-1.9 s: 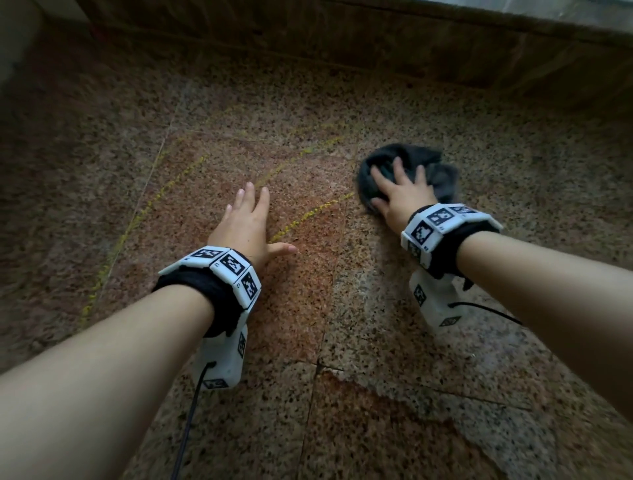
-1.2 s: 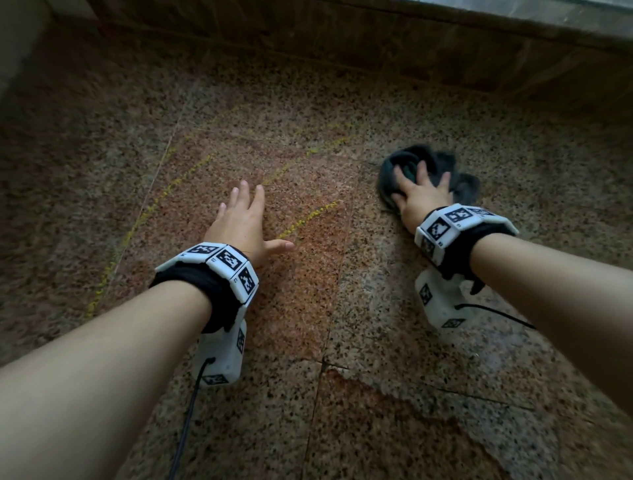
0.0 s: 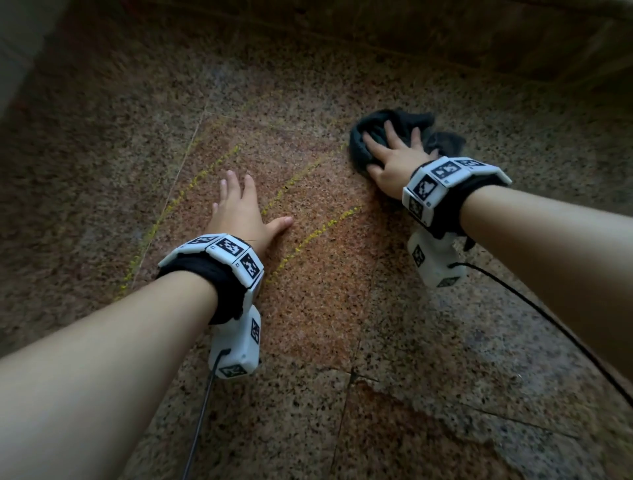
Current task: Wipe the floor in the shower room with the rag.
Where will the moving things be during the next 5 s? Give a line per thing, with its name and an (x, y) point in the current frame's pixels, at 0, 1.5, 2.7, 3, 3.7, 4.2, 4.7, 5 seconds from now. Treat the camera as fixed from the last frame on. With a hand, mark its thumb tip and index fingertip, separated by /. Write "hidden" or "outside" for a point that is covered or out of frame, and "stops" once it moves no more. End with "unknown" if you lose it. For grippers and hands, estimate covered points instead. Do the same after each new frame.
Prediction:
dark grey-green rag: (401, 144) (384, 167) (379, 200) (360, 173) (357, 203) (333, 168) (341, 185) (341, 200)
left hand: (291, 215)/(245, 168) (290, 217)/(243, 171) (285, 218)/(239, 170) (264, 224)/(219, 177) (266, 228)/(221, 181) (260, 234)/(215, 191) (260, 240)/(216, 194) (271, 242)/(228, 195)
right hand: (365, 166)/(360, 133) (354, 196)/(340, 167) (361, 237)/(348, 204) (336, 199)/(323, 169) (344, 241)/(331, 208) (310, 190)/(301, 161) (328, 224)/(316, 191) (334, 228)/(321, 196)

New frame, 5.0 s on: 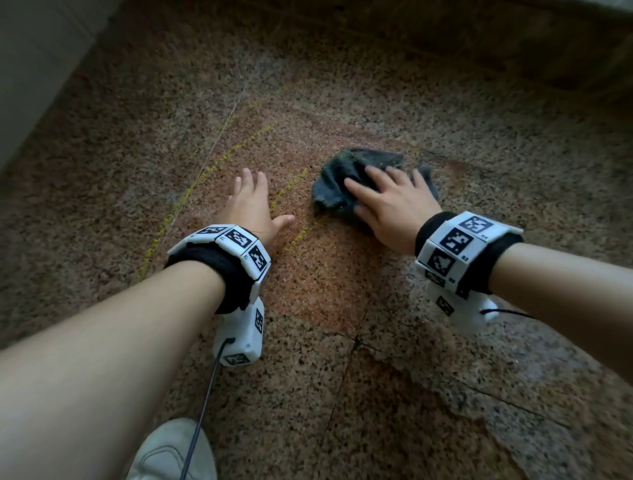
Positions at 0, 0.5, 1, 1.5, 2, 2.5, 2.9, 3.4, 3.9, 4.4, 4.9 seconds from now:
dark grey-green rag: (361, 180) (382, 184) (395, 191) (317, 204) (360, 205) (293, 219) (355, 177) (265, 200) (353, 165) (299, 168) (366, 148)
left hand: (293, 214)/(258, 168) (285, 214)/(251, 171) (298, 211)/(263, 168) (273, 223)/(234, 182) (275, 225)/(238, 184) (259, 233)/(221, 192) (254, 231)/(216, 195) (230, 232)/(199, 199) (232, 234)/(199, 201) (240, 230)/(208, 196) (264, 223)/(234, 187)
right hand: (353, 204)/(343, 176) (374, 195)/(367, 168) (386, 222)/(376, 183) (322, 235)/(288, 212) (373, 231)/(348, 194) (301, 235)/(272, 211) (372, 173)/(352, 149) (278, 212)/(247, 196) (368, 159)/(353, 134) (301, 205)/(286, 170) (360, 179)/(362, 135)

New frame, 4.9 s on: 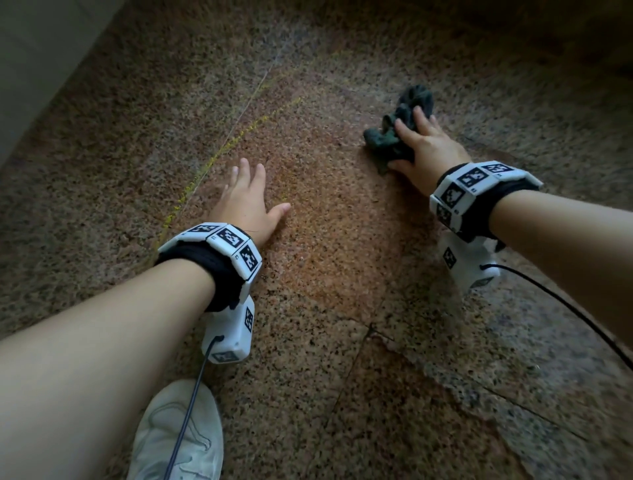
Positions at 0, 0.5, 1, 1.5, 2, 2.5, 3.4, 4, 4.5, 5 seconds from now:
dark grey-green rag: (400, 129) (377, 151) (373, 136) (311, 101) (318, 80) (268, 87) (303, 72) (322, 67) (312, 99) (350, 151)
left hand: (286, 199)/(258, 159) (308, 197)/(279, 155) (286, 192)/(253, 152) (231, 197)/(195, 158) (222, 194)/(185, 156) (217, 187)/(181, 151) (247, 180)/(211, 141) (247, 182)/(211, 143) (248, 182)/(212, 143) (278, 177)/(248, 140)
right hand: (389, 162)/(396, 115) (360, 192)/(363, 148) (352, 170)/(360, 124) (289, 137)/(296, 94) (299, 115)/(306, 73) (256, 127)/(250, 90) (293, 106)/(288, 73) (303, 89)/(313, 58) (296, 134)/(297, 102) (341, 184)/(334, 149)

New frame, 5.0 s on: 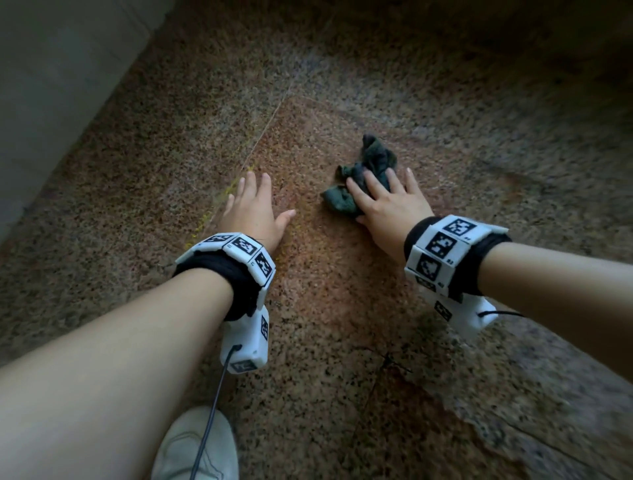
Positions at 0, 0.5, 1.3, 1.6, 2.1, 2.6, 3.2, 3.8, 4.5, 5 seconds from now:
dark grey-green rag: (362, 178) (506, 168) (462, 165) (391, 169) (287, 172) (191, 234) (216, 197) (167, 281) (162, 272) (279, 169)
left hand: (292, 205)/(263, 169) (364, 207)/(338, 162) (341, 220)/(310, 175) (295, 229)/(260, 189) (208, 255)/(173, 227) (148, 289)/(116, 270) (142, 302)/(110, 285) (142, 304)/(112, 284) (145, 302)/(113, 285) (189, 262)/(162, 238)
right hand: (354, 211)/(347, 176) (490, 187)/(501, 153) (442, 191)/(447, 156) (380, 200)/(377, 165) (284, 202)/(272, 170) (197, 266)/(174, 237) (222, 225)/(207, 196) (193, 306)/(153, 303) (191, 288)/(149, 290) (307, 189)/(269, 174)

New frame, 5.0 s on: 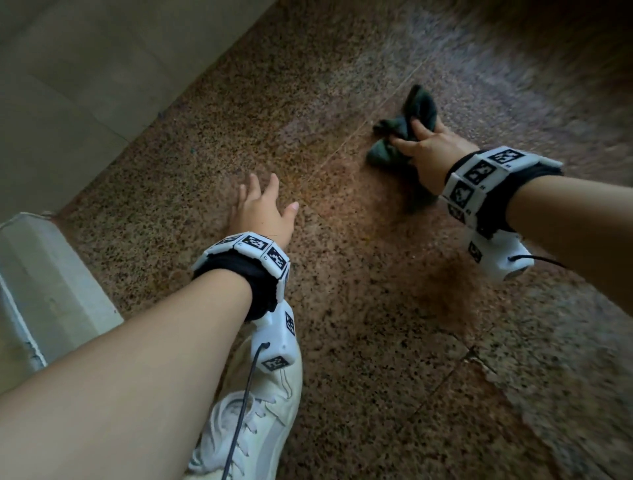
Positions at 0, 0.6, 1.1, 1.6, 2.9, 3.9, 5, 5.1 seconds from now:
dark grey-green rag: (404, 131) (438, 216) (401, 180) (367, 200) (364, 203) (355, 197) (314, 176) (321, 166)
left hand: (292, 200)/(271, 171) (350, 206)/(330, 172) (325, 203)/(304, 171) (325, 208)/(303, 174) (317, 208)/(283, 169) (312, 203)/(281, 167) (269, 188)/(238, 162) (276, 181)/(244, 154)
right hand: (427, 159)/(390, 134) (450, 258)/(419, 217) (407, 215)/(382, 182) (376, 235)/(349, 203) (358, 239)/(344, 188) (341, 234)/(349, 180) (304, 208)/(307, 158) (310, 193)/(314, 144)

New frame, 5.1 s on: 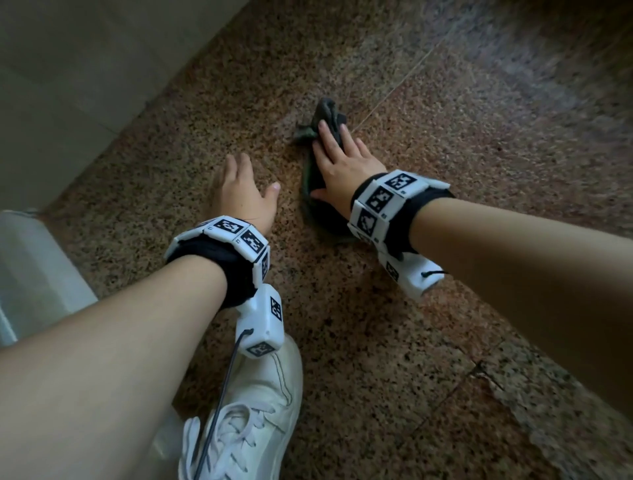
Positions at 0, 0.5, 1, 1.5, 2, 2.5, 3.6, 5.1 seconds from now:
dark grey-green rag: (321, 163) (383, 120) (359, 124) (469, 121) outside outside (465, 167) outside
left hand: (273, 179)/(239, 149) (293, 162)/(261, 131) (304, 148)/(272, 116) (367, 140)/(338, 101) (512, 161)/(492, 108) (567, 186)/(551, 129) (400, 174)/(375, 128) outside/(632, 146)
right hand: (310, 192)/(315, 138) (371, 126)/(387, 75) (347, 129)/(354, 81) (460, 125)/(486, 80) outside outside (446, 211)/(449, 163) outside

